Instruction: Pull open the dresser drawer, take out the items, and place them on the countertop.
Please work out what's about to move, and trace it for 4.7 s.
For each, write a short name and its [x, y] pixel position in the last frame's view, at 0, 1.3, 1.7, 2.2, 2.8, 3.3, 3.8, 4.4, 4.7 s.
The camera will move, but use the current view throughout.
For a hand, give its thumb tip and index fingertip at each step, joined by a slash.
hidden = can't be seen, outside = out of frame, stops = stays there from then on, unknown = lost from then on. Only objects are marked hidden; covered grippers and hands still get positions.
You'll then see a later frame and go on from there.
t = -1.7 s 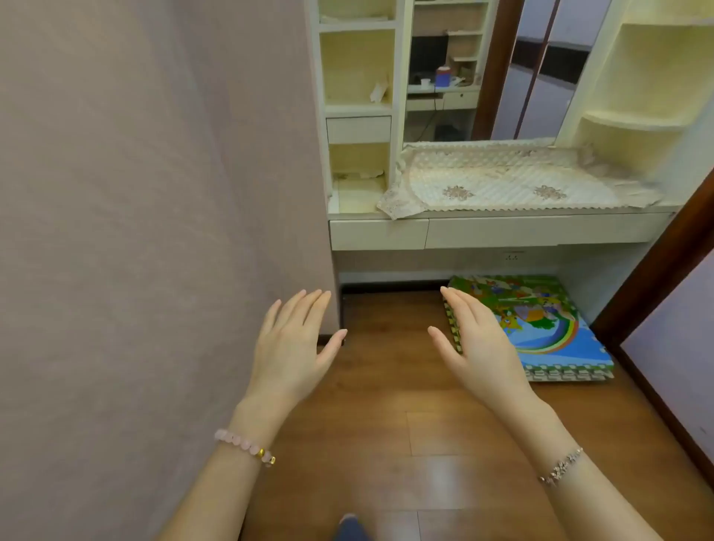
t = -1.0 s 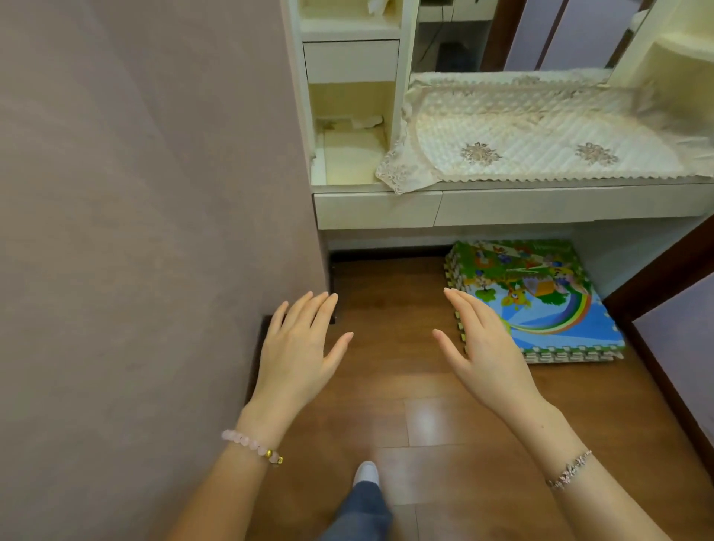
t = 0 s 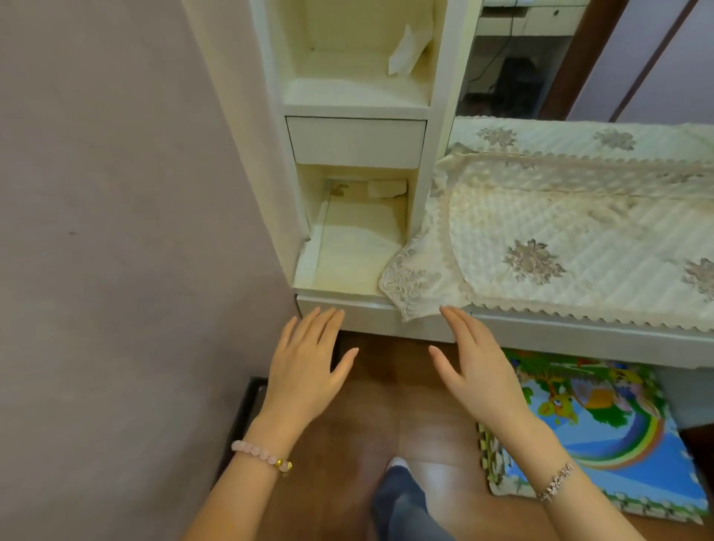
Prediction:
small cream dresser drawer: [379, 321] [379, 321] [371, 319] [377, 333] [375, 403] [372, 437] [381, 436] stops
left hand: [351, 345]/[335, 317] [338, 325]/[352, 333] [339, 322]/[357, 329] [337, 341]/[357, 343] [324, 409]/[347, 408] [317, 441]/[339, 441] [317, 437]/[338, 438] [341, 411]/[317, 378] [371, 393]/[347, 361]
right hand: [431, 345]/[442, 303] [409, 286]/[405, 269] [409, 286]/[406, 267] [408, 286]/[405, 267] [406, 293]/[405, 269] [409, 294]/[407, 272] [409, 323]/[412, 296] [440, 388]/[445, 345] [462, 383]/[469, 339]

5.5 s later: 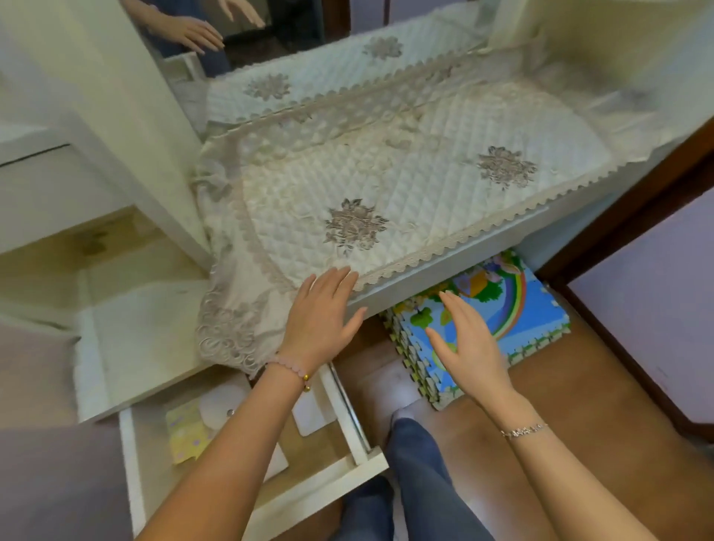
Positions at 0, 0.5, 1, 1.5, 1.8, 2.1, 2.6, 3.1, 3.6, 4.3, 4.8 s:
wide cream dresser drawer: [446, 265] [446, 265] [435, 279] [483, 318] [514, 361] [539, 399] [533, 401] stops
left hand: [365, 305]/[353, 275] [390, 284]/[388, 255] [390, 289]/[387, 254] [389, 312]/[383, 274] [386, 316]/[384, 276] [387, 318]/[387, 276] [408, 340]/[404, 296] [455, 371]/[444, 319] [509, 388]/[498, 329] [711, 387]/[669, 331] outside
right hand: [427, 328]/[440, 291] [439, 291]/[422, 293] [429, 290]/[404, 297] [463, 342]/[433, 348] [492, 384]/[459, 390] [515, 418]/[479, 422] [543, 417]/[519, 413] [584, 405]/[631, 365] [657, 444]/[710, 399] outside outside

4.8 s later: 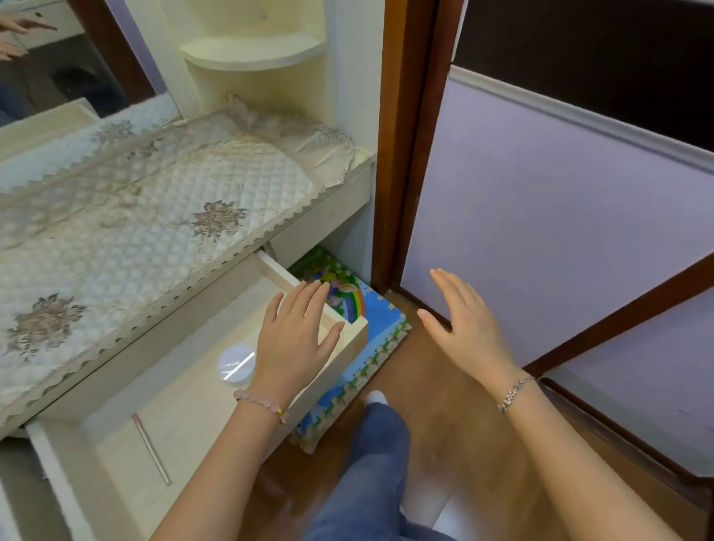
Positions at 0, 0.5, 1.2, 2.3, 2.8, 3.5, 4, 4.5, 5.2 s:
small cream dresser drawer: [321, 221] [321, 221] [321, 221] [347, 218] [388, 250] [411, 261] stops
left hand: [339, 319]/[324, 290] [322, 238]/[306, 225] [299, 215]/[282, 208] [301, 230]/[282, 205] [307, 235]/[287, 208] [313, 238]/[294, 213] [334, 236]/[316, 224] [340, 242]/[319, 232] [365, 228]/[340, 234]
right hand: [420, 306]/[431, 265] [382, 220]/[384, 192] [348, 208]/[346, 195] [349, 236]/[333, 247] [391, 267]/[375, 279] [420, 271]/[403, 290] [409, 225]/[416, 206] [387, 215]/[387, 187] [391, 200]/[379, 181]

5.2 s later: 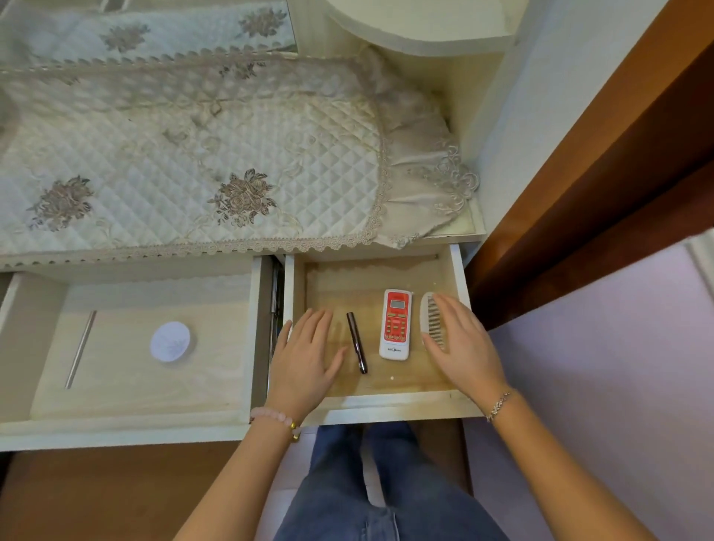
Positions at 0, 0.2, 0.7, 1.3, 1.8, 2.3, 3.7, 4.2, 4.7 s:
black cosmetic pen: [357, 342] [357, 342] [357, 343] [348, 331] [316, 293] [314, 199] stops
red and white remote control: [396, 325] [396, 325] [396, 323] [395, 324] [392, 293] [368, 183] stops
left hand: [344, 344]/[328, 317] [346, 342]/[330, 319] [362, 340]/[348, 332] [350, 336]/[347, 333] [315, 294]/[314, 287] [313, 196]/[311, 196] [306, 255]/[295, 235] [297, 330]/[283, 308] [298, 333]/[285, 313]
right hand: [421, 329]/[437, 289] [415, 329]/[427, 291] [383, 331]/[406, 313] [378, 332]/[394, 327] [380, 305]/[386, 292] [362, 195]/[366, 185] [398, 249]/[409, 220] [414, 325]/[433, 299] [423, 328]/[431, 306]

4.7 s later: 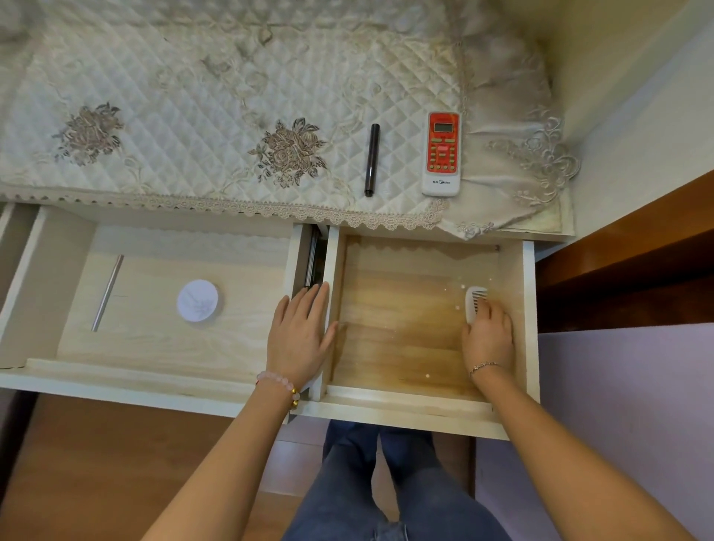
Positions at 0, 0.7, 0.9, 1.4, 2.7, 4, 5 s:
cream comb: [475, 312] [419, 308] [371, 297] [263, 296] [259, 245] [323, 161] [323, 161]
round white jar: [197, 301] [197, 301] [197, 301] [197, 301] [177, 231] [268, 153] [268, 153]
left hand: [335, 318]/[321, 291] [276, 321]/[260, 294] [225, 314]/[214, 289] [146, 308]/[145, 286] [163, 234]/[157, 225] [183, 180]/[183, 159] [59, 324]/[55, 297]
right hand: [470, 327]/[482, 305] [428, 301]/[424, 287] [379, 288]/[378, 276] [270, 289]/[279, 277] [261, 240]/[274, 229] [286, 188]/[307, 149] [157, 299]/[177, 255]

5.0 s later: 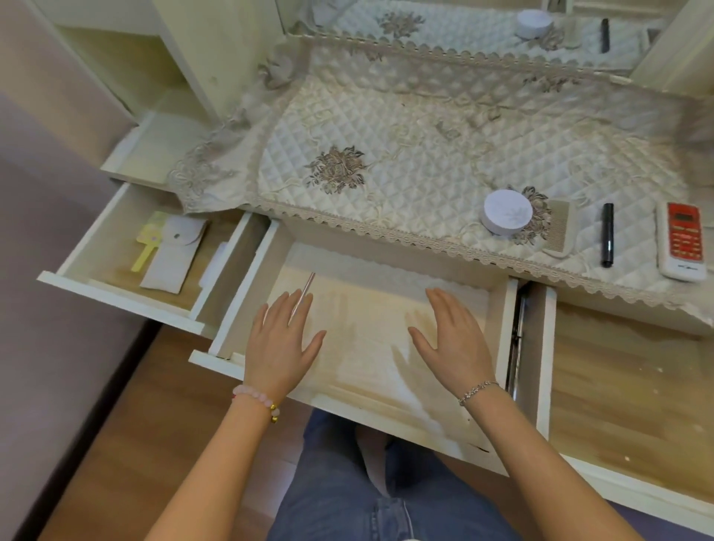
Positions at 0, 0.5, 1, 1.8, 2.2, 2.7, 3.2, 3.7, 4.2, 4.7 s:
thin silver cosmetic pencil: [300, 300] [300, 300] [300, 300] [300, 296] [284, 281] [260, 263] [260, 265] [259, 254] [285, 247] [409, 224]
white rectangular power bank: [213, 265] [213, 265] [213, 265] [213, 265] [213, 265] [213, 265] [218, 264] [192, 259] [181, 229] [321, 200]
left hand: [321, 330]/[304, 303] [265, 288]/[260, 268] [212, 279]/[212, 261] [191, 290]/[188, 273] [182, 268]/[180, 258] [217, 273]/[213, 264] [212, 271]/[214, 263] [193, 266]/[194, 255] [174, 239]/[177, 227] [309, 209]/[311, 201]
right hand: [413, 325]/[430, 288] [339, 301]/[360, 272] [287, 294]/[312, 274] [299, 297]/[302, 299] [284, 281]/[286, 274] [259, 263]/[263, 257] [260, 264]/[263, 258] [257, 253]/[261, 247] [284, 246]/[287, 239] [407, 223]/[410, 218]

